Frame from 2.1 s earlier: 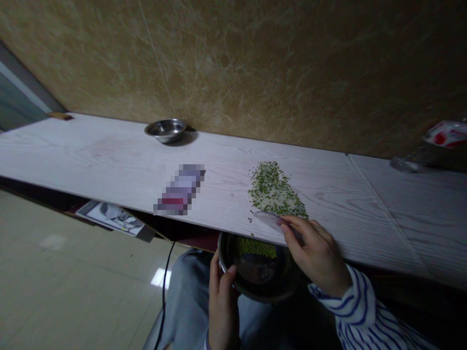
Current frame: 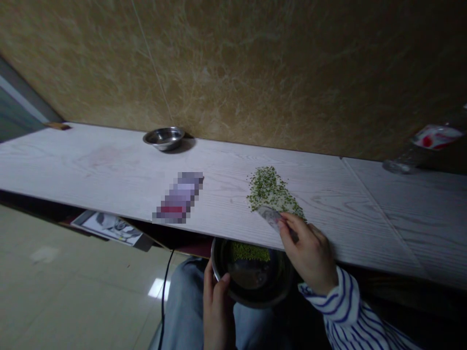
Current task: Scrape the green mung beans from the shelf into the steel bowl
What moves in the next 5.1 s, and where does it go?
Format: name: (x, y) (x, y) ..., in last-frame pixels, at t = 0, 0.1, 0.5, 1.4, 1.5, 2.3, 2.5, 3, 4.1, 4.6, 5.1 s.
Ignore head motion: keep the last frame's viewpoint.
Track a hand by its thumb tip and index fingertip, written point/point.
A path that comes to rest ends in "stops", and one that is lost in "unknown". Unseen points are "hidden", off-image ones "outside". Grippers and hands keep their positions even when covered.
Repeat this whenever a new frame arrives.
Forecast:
clear plastic scraper: (271, 217) (275, 215) (271, 212) (266, 221) (265, 224) (261, 220) (267, 218) (264, 213) (260, 210) (256, 215) (257, 222)
right hand: (283, 222)/(279, 216) (287, 219)/(283, 213) (282, 219)/(277, 212) (280, 227)/(275, 221) (281, 230)/(275, 224) (274, 225)/(270, 220) (281, 223)/(276, 218) (279, 218)/(274, 213) (273, 214)/(267, 209) (270, 218)/(263, 214) (272, 228)/(266, 222)

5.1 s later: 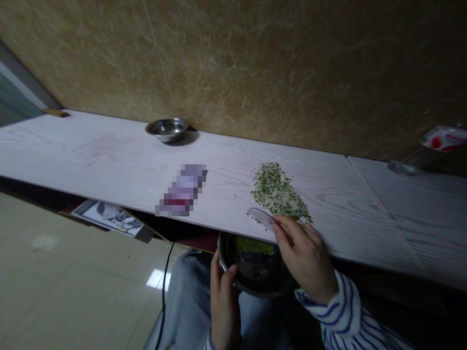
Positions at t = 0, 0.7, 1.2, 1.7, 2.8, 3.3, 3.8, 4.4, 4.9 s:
steel bowl holding mung beans: (258, 263) (251, 260) (262, 265) hidden (281, 277) stops
clear plastic scraper: (263, 218) (251, 225) (272, 228) (308, 214) (314, 235) (318, 234) (318, 236) (318, 236) (331, 231)
right hand: (278, 224)/(272, 217) (267, 226)/(260, 225) (289, 234)/(281, 229) (324, 219)/(317, 214) (333, 240)/(324, 234) (342, 243)/(331, 235) (341, 245)/(328, 238) (341, 244)/(329, 237) (351, 241)/(342, 233)

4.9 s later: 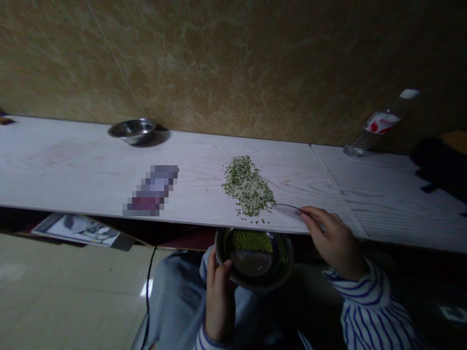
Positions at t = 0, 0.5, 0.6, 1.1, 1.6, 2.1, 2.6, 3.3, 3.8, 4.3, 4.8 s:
clear plastic scraper: (290, 210) (284, 212) (283, 212) (280, 214) (277, 218) (288, 220) (269, 224) (251, 225) (256, 217) (252, 214) (251, 213)
right hand: (304, 216)/(298, 211) (300, 216)/(294, 212) (300, 216)/(293, 212) (296, 217)/(289, 213) (294, 219)/(286, 216) (304, 228)/(298, 221) (283, 233)/(276, 225) (267, 232)/(259, 226) (268, 223)/(264, 216) (265, 220)/(261, 213) (264, 219)/(260, 213)

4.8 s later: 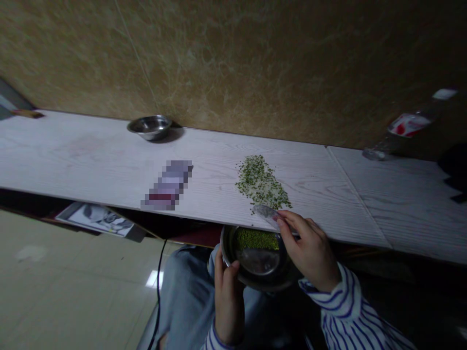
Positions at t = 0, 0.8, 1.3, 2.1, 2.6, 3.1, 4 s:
clear plastic scraper: (267, 214) (265, 209) (266, 207) (265, 206) (258, 206) (256, 207) (245, 220)
right hand: (281, 221)/(276, 214) (278, 215)/(274, 208) (279, 212)/(274, 206) (276, 212)/(270, 205) (271, 211)/(265, 205) (269, 212)/(263, 206) (262, 219)/(253, 217)

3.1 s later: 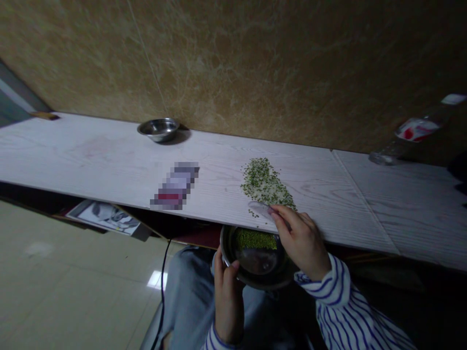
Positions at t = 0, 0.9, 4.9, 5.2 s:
steel bowl holding mung beans: (259, 257) (258, 256) hidden (279, 263)
clear plastic scraper: (262, 209) (251, 222) (293, 215) (293, 213)
right hand: (274, 214)/(268, 208) (268, 221)/(259, 219) (308, 216)/(300, 212) (308, 214)/(300, 210)

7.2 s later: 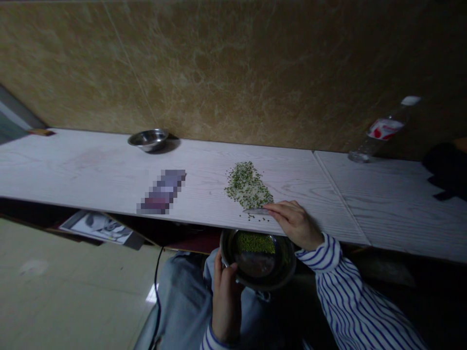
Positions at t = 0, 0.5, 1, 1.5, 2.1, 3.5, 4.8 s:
clear plastic scraper: (258, 211) (247, 212) (267, 213) (274, 218) (254, 216) (271, 206) (279, 223)
right hand: (271, 213)/(261, 209) (260, 213)/(253, 209) (281, 215)/(273, 210) (286, 223)/(279, 216) (266, 222)/(259, 215) (284, 209)/(276, 205) (296, 225)/(288, 220)

